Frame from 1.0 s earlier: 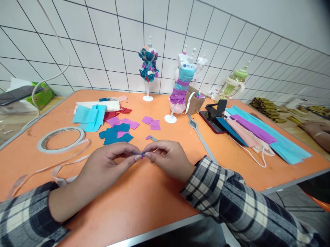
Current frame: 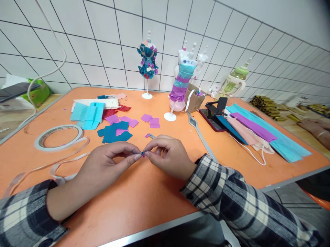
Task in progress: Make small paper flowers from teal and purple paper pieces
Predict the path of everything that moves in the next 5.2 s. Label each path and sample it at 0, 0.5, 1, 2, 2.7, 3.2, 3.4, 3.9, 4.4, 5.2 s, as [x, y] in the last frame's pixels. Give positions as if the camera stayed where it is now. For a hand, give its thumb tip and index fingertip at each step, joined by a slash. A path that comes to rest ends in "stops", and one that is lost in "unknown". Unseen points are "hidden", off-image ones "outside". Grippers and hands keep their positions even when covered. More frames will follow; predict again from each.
left hand: [142, 153]/[139, 157] [141, 154]/[140, 157] [141, 154]/[139, 158] [139, 154]/[140, 156] [139, 155]/[141, 157] [137, 155]/[139, 158] [138, 155]/[140, 158] [143, 154]/[144, 157] [146, 157]/[145, 159] [143, 150]/[143, 149]

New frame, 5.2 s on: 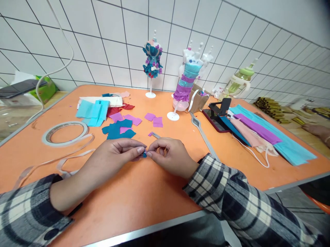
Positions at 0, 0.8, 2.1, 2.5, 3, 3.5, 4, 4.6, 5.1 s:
left hand: [147, 148]/[146, 148] [149, 157]/[147, 158] [147, 155]/[148, 153] [146, 153]/[147, 149] [137, 153]/[143, 131] [143, 154]/[145, 155] [141, 158]/[144, 158] [144, 155]/[144, 156] [144, 153]/[144, 154]

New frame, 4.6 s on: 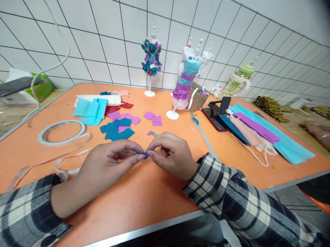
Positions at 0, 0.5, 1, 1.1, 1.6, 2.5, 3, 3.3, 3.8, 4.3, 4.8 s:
right hand: [148, 151]/[149, 155] [151, 155]/[151, 155] [151, 153]/[150, 149] [149, 154]/[147, 149] [151, 155]/[151, 154] [148, 157]/[149, 155] [148, 157]/[148, 155] [148, 154]/[149, 153] [148, 155]/[149, 154] [149, 154]/[150, 154] [145, 152]/[147, 147]

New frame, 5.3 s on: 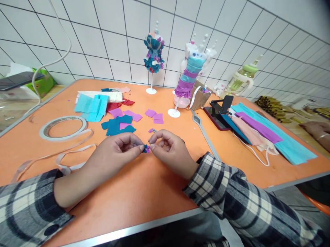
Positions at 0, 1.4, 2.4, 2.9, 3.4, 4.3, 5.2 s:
left hand: [144, 147]/[140, 150] [148, 144]/[144, 149] [149, 149]/[146, 146] [149, 153]/[145, 157] [149, 149]/[147, 150] [149, 146]/[146, 146] [148, 152]/[145, 155]
right hand: [149, 147]/[150, 145] [146, 149]/[149, 148] [149, 150]/[151, 152] [149, 149]/[146, 147] [148, 149]/[147, 149] [146, 150]/[148, 150] [147, 152]/[149, 151]

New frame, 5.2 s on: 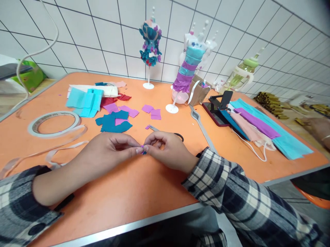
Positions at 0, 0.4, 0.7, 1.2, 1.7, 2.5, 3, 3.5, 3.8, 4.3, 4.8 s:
small purple and teal paper flower: [144, 150] [144, 148] [144, 147] [143, 145] [142, 147] [143, 147] [138, 151] [133, 146] [132, 147] [134, 145] [134, 144]
left hand: [144, 149]/[141, 152] [145, 148]/[141, 152] [146, 146]/[141, 151] [145, 148]/[141, 150] [143, 149]/[139, 151] [143, 149]/[138, 154] [140, 155]/[135, 151] unknown
right hand: [143, 149]/[145, 148] [142, 148]/[146, 147] [143, 144]/[148, 146] [140, 149]/[146, 144] [142, 150]/[146, 150] [147, 147]/[145, 143] [147, 149]/[147, 150] [142, 145]/[142, 145] [134, 145]/[136, 145] [137, 143]/[138, 146] [136, 143]/[138, 144]

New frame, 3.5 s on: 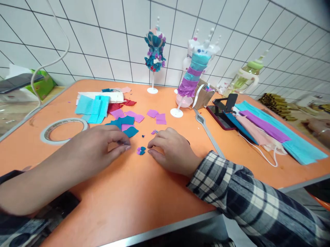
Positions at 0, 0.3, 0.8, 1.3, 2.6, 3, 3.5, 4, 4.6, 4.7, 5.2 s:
small purple and teal paper flower: [141, 151] [140, 151] [141, 150] [141, 148] [144, 154] [144, 157] [143, 158] [146, 151] [143, 142] [142, 143] [139, 142]
right hand: [150, 150]/[149, 149] [142, 150]/[144, 150] [145, 148]/[145, 151] [143, 147]/[145, 148] [145, 149]/[148, 152] [147, 154]/[147, 157] [144, 155]/[147, 158] [147, 148]/[147, 151] [138, 144]/[145, 147] [139, 142]/[143, 146] [144, 143]/[143, 139]

